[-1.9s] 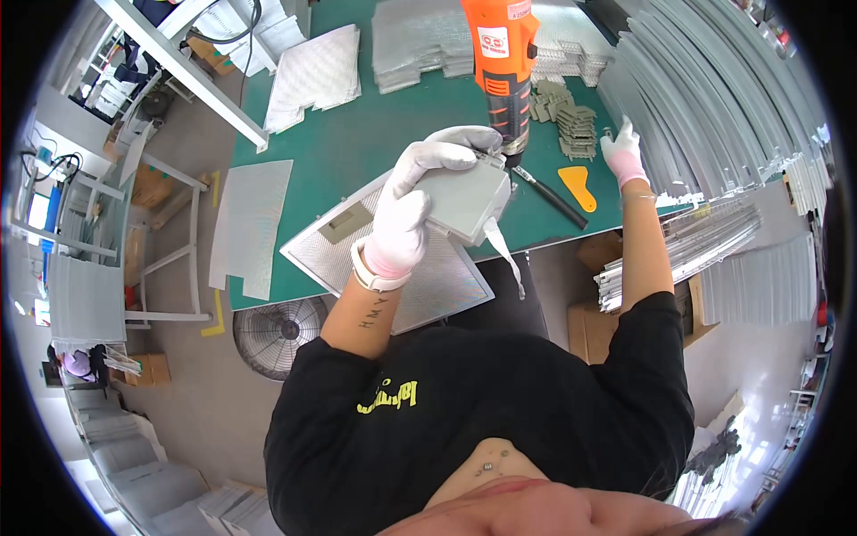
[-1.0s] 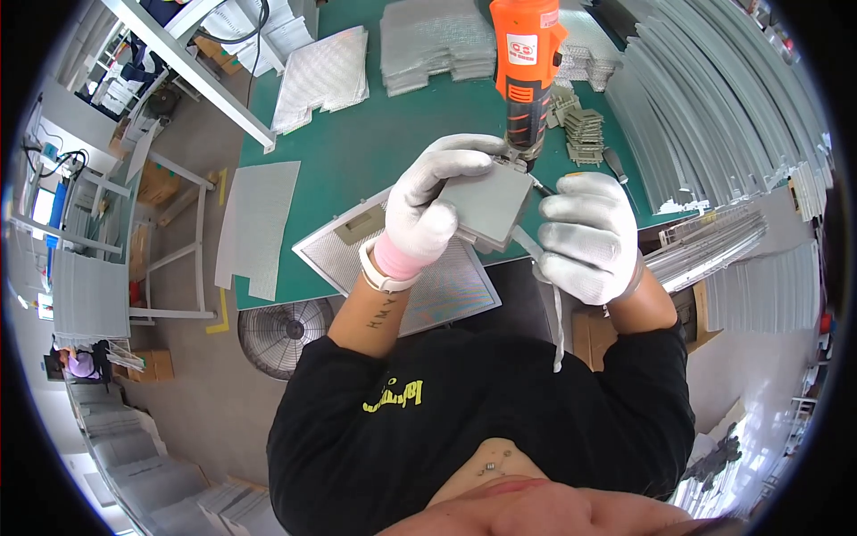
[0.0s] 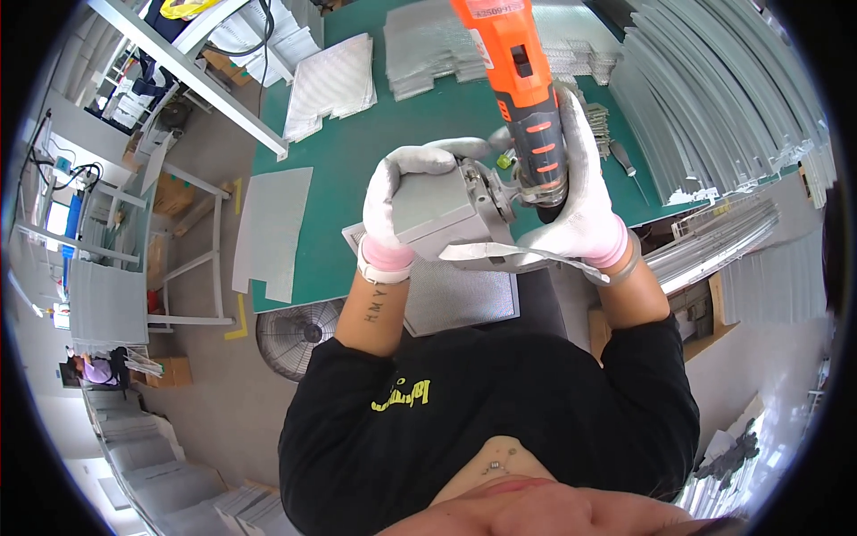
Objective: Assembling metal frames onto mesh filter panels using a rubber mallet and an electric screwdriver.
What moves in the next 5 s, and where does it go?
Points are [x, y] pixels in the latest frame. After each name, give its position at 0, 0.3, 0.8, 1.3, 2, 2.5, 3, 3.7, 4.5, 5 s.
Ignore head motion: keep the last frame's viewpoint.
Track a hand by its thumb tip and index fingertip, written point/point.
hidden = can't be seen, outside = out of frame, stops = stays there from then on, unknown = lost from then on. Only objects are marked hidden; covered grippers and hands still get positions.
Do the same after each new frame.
orange electric screwdriver with gray screw feeder: [516, 154] [521, 151] [520, 145] [522, 152] [528, 112] [566, 101] [572, 102] [553, 122] [536, 133] [569, 73]
white tape strip: [509, 251] [505, 234] [494, 237] [491, 229] [506, 252] [479, 222] [454, 194] [465, 171] [428, 163] hidden
left hand: [372, 160]/[443, 163] [437, 204]/[443, 151] [424, 213]/[446, 147] [444, 213]/[462, 160] [494, 202]/[480, 163] [501, 221]/[500, 168] [538, 218]/[507, 167] [533, 206]/[493, 150] [479, 185]/[462, 127] [428, 187]/[407, 158]
right hand: [505, 260]/[551, 89] [502, 245]/[558, 84] [515, 264]/[541, 106] [508, 247]/[554, 115] [521, 222]/[513, 205] [509, 193]/[486, 166] [510, 174]/[498, 156] [584, 101]/[632, 26] [532, 124]/[525, 82] outside

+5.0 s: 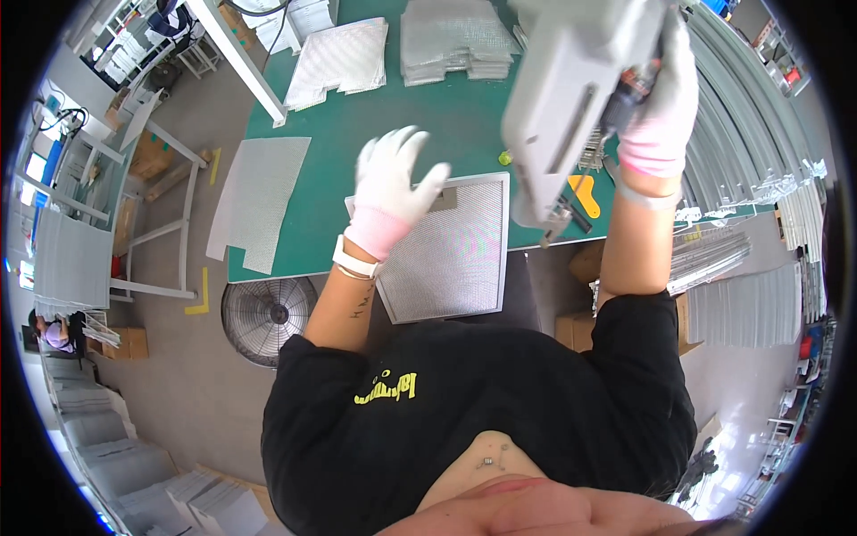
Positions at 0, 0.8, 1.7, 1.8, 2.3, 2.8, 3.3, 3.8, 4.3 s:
orange electric screwdriver with gray screw feeder: [605, 83] [660, 64] [539, 82] [539, 85] [540, 89] [564, 91] [544, 80] [537, 70] [560, 59]
metal-framed mesh filter panel: [442, 248] [432, 280] [450, 282] [450, 284] [435, 267] [435, 267] [435, 267] [435, 267] [441, 261]
left hand: [442, 166]/[423, 135] [444, 239]/[423, 237] [453, 254]/[433, 255] [453, 255]/[433, 258] [449, 239]/[437, 191] [445, 187]/[465, 174] [446, 131]/[472, 124] [441, 115]/[479, 112] [427, 186]/[416, 159]
right hand: [689, 5]/outside outside [590, 31]/[566, 22] [584, 35]/[563, 26] [586, 37]/[571, 24] [637, 36]/[609, 17] [616, 40]/[592, 26] [610, 2]/outside outside

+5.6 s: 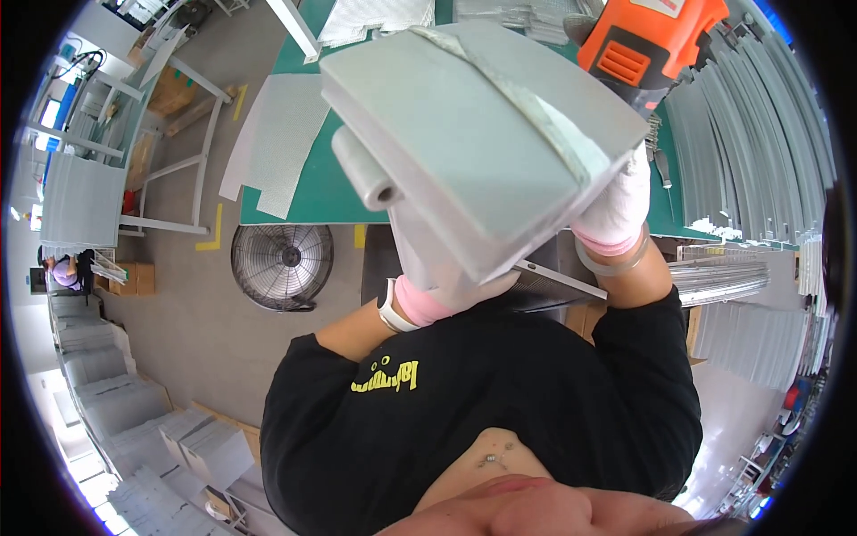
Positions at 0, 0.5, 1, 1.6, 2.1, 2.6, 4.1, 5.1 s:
orange electric screwdriver with gray screw feeder: [569, 121] [595, 170] [626, 38] [688, 5] outside outside stops
metal-framed mesh filter panel: [536, 284] [520, 276] [503, 267] [479, 230] [465, 202] [558, 151] [458, 168] [410, 90]
rubber mallet with green tip: [597, 167] [597, 167] [597, 167] [597, 167] [597, 167] [597, 167] [597, 167] [561, 144]
left hand: [508, 269]/[516, 235] [498, 282]/[510, 244] [498, 245]/[483, 232] [477, 171]/[458, 150] [510, 57]/[484, 42] [371, 123]/[404, 82] [450, 338]/[443, 294] [482, 79]/[479, 66]
right hand: [631, 117]/[557, 25] [641, 167]/[525, 67] unknown

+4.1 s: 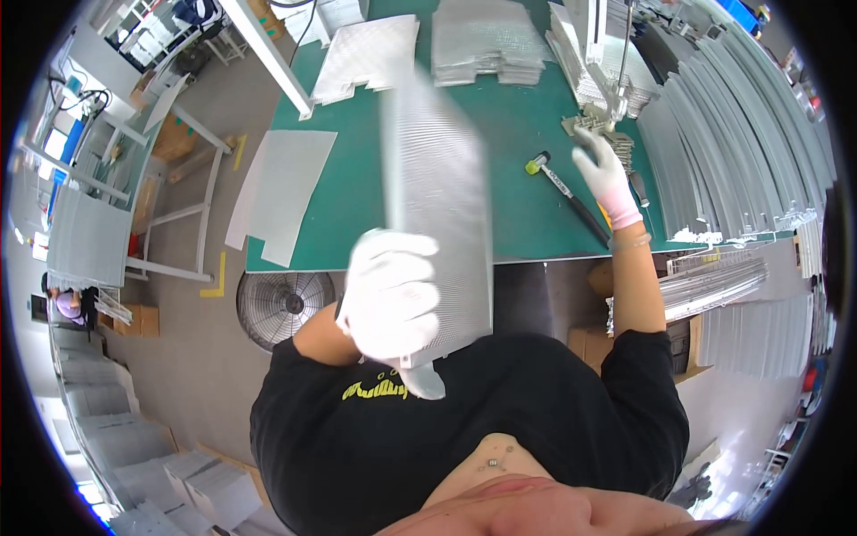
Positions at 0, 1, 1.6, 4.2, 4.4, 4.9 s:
metal-framed mesh filter panel: [439, 214] [392, 151] [365, 151] hidden hidden hidden
rubber mallet with green tip: [566, 194] [538, 179] [629, 92] [573, 194] stops
notched mesh sheet: [279, 192] [279, 192] [279, 192] [420, 162] stops
left hand: [438, 362]/[428, 323] [458, 132]/[455, 120] [484, 150]/[462, 127] [458, 243]/[464, 218] [358, 96]/[347, 93] [320, 44]/[315, 45]
right hand: [577, 151]/[575, 132] [516, 217]/[503, 208] [620, 160]/[618, 110] [481, 195]/[466, 173] [488, 196]/[471, 174] [486, 199]/[468, 178]

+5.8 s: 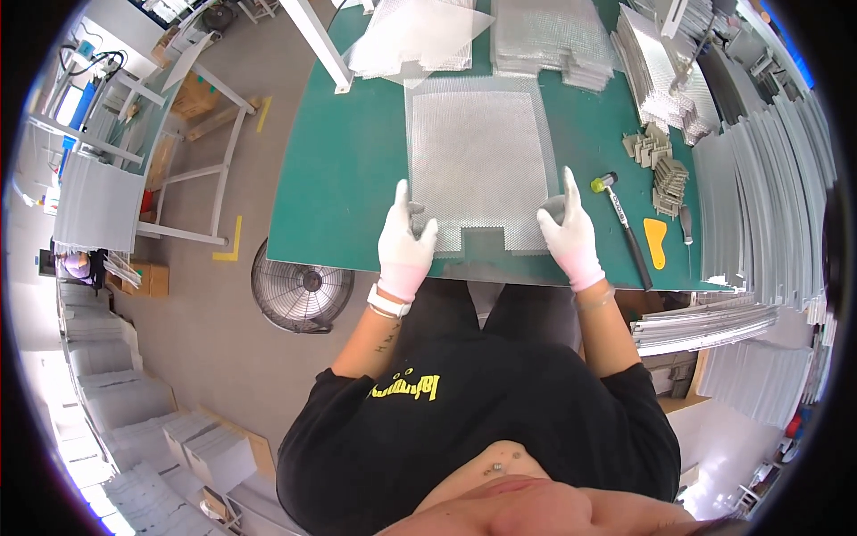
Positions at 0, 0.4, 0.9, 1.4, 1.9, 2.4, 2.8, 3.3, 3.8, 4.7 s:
notched mesh sheet: [479, 163] [479, 164] [477, 167] [487, 182] [495, 170] [495, 170] [495, 170] hidden hidden hidden
notched coarse mesh sheet: [549, 33] [549, 33] [549, 33] [549, 33] [544, 30] outside [497, 155] [491, 174] stops
left hand: [432, 224]/[404, 188] [431, 217]/[414, 187] [433, 219]/[415, 189] [441, 242]/[440, 204] [445, 230]/[441, 195] [446, 202]/[446, 191] [444, 206]/[410, 174] [453, 223]/[418, 185] [452, 224]/[411, 184] [453, 225]/[431, 172]
right hand: [543, 214]/[569, 171] [533, 214]/[550, 178] [530, 212]/[543, 183] [551, 219]/[562, 200] [601, 55]/[611, 53] [650, 36]/[651, 21] [575, 211]/[582, 188] [549, 226]/[554, 208] [549, 228]/[555, 210] [531, 179]/[542, 143]

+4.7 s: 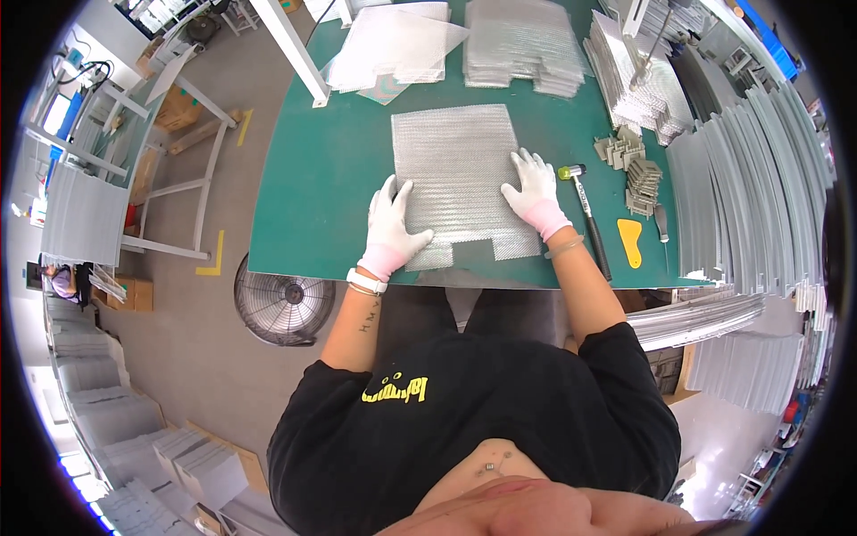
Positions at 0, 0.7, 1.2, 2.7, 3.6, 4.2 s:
notched mesh sheet: [395, 50] [395, 50] [393, 34] [459, 183] [479, 167] [479, 167]
left hand: [428, 233]/[406, 182] [418, 208]/[403, 175] [369, 54]/[367, 51] [419, 219]/[408, 191] [438, 197]/[440, 164] [441, 223]/[435, 184]
right hand: [505, 185]/[515, 150] [521, 182]/[531, 151] [572, 247]/[573, 221] [521, 213]/[534, 180] [646, 99]/[662, 93] [666, 71]/[671, 71]

